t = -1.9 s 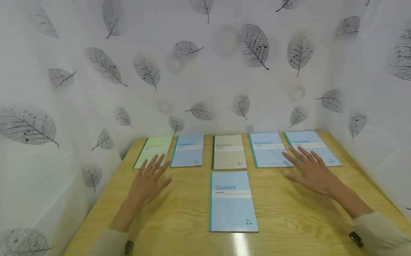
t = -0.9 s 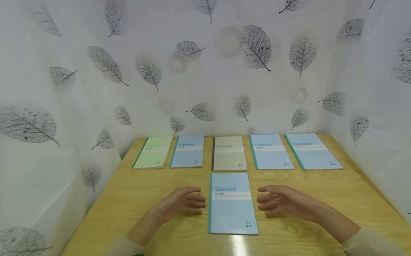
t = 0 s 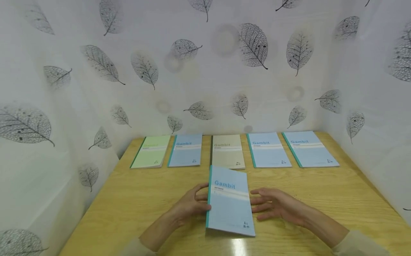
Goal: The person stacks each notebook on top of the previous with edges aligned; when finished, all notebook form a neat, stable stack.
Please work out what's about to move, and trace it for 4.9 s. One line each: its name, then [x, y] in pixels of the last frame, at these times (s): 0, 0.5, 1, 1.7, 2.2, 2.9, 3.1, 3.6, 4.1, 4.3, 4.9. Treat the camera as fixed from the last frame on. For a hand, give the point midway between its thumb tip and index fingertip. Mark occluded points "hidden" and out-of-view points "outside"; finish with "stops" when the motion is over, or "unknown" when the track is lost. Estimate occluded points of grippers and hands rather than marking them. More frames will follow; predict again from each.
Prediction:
light blue notebook: [231, 200] [230, 183] [231, 168] [228, 155] [228, 152] [229, 151] [230, 151] [230, 151] [231, 154] stops
left hand: [210, 196] [208, 181] [207, 169] [210, 156] [212, 153] [214, 151] [214, 151] [210, 151] [187, 146] [175, 145] [165, 147]
right hand: [255, 193] [252, 192] [250, 171] [246, 154] [242, 150] [239, 150] [239, 149] [239, 147] [218, 147] [210, 149] [202, 150]

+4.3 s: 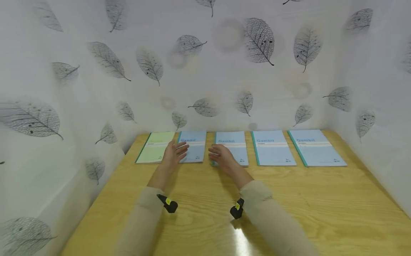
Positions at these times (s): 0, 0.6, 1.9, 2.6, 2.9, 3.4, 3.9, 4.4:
light blue notebook: [192, 146] [192, 146] [186, 144] [210, 135] [223, 136] [231, 144] stops
left hand: [179, 142] [169, 143] [169, 144] [191, 137] [204, 138] [214, 147] stops
right hand: [213, 146] [206, 147] [202, 150] [226, 138] [239, 139] [247, 146] stops

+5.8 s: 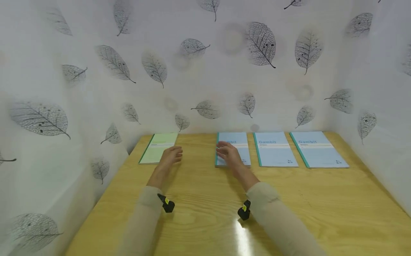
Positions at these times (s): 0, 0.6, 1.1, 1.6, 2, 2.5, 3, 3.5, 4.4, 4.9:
light green notebook: [159, 147] [159, 147] [159, 147] [162, 147] [166, 149] [168, 148] [175, 146] [193, 140] [229, 140] [233, 146]
left hand: [179, 148] [146, 148] [138, 153] [139, 152] [142, 152] [151, 151] [156, 148] [174, 144] [211, 145] [216, 151]
right hand: [220, 145] [203, 152] [193, 155] [187, 155] [180, 156] [185, 156] [191, 153] [205, 144] [244, 142] [250, 147]

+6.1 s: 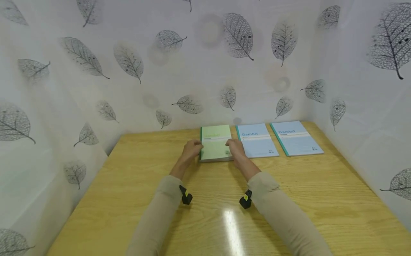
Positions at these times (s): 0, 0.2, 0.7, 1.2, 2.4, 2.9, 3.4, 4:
left hand: [201, 144] [202, 144] [203, 144] [204, 143] [244, 141] [249, 139] [247, 137] [242, 136]
right hand: [227, 142] [227, 142] [227, 143] [228, 143] [274, 136] [274, 137] [271, 139] [268, 140]

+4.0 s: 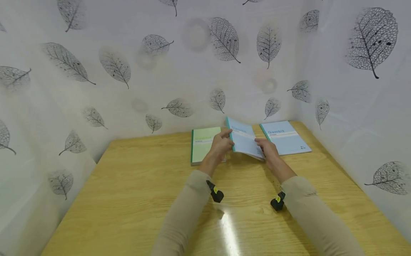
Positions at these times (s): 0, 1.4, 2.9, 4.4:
light blue notebook: [245, 139] [210, 138] [207, 144] [208, 144]
left hand: [231, 137] [194, 142] [192, 145] [200, 135]
right hand: [257, 141] [226, 139] [223, 140] [248, 134]

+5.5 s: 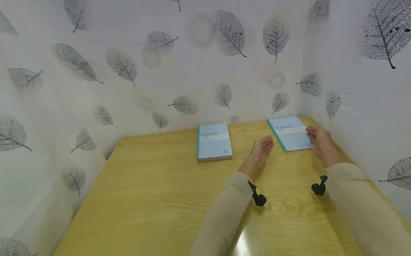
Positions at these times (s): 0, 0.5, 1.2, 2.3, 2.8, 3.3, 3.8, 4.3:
light blue notebook: [292, 133] [293, 133] [286, 139] [271, 130] [254, 124] [230, 125] [217, 135] [214, 137]
left hand: [271, 137] [278, 138] [273, 141] [255, 132] [237, 127] [213, 129] [202, 137] [197, 141]
right hand: [307, 125] [314, 131] [308, 136] [289, 132] [270, 125] [245, 127] [232, 135] [230, 136]

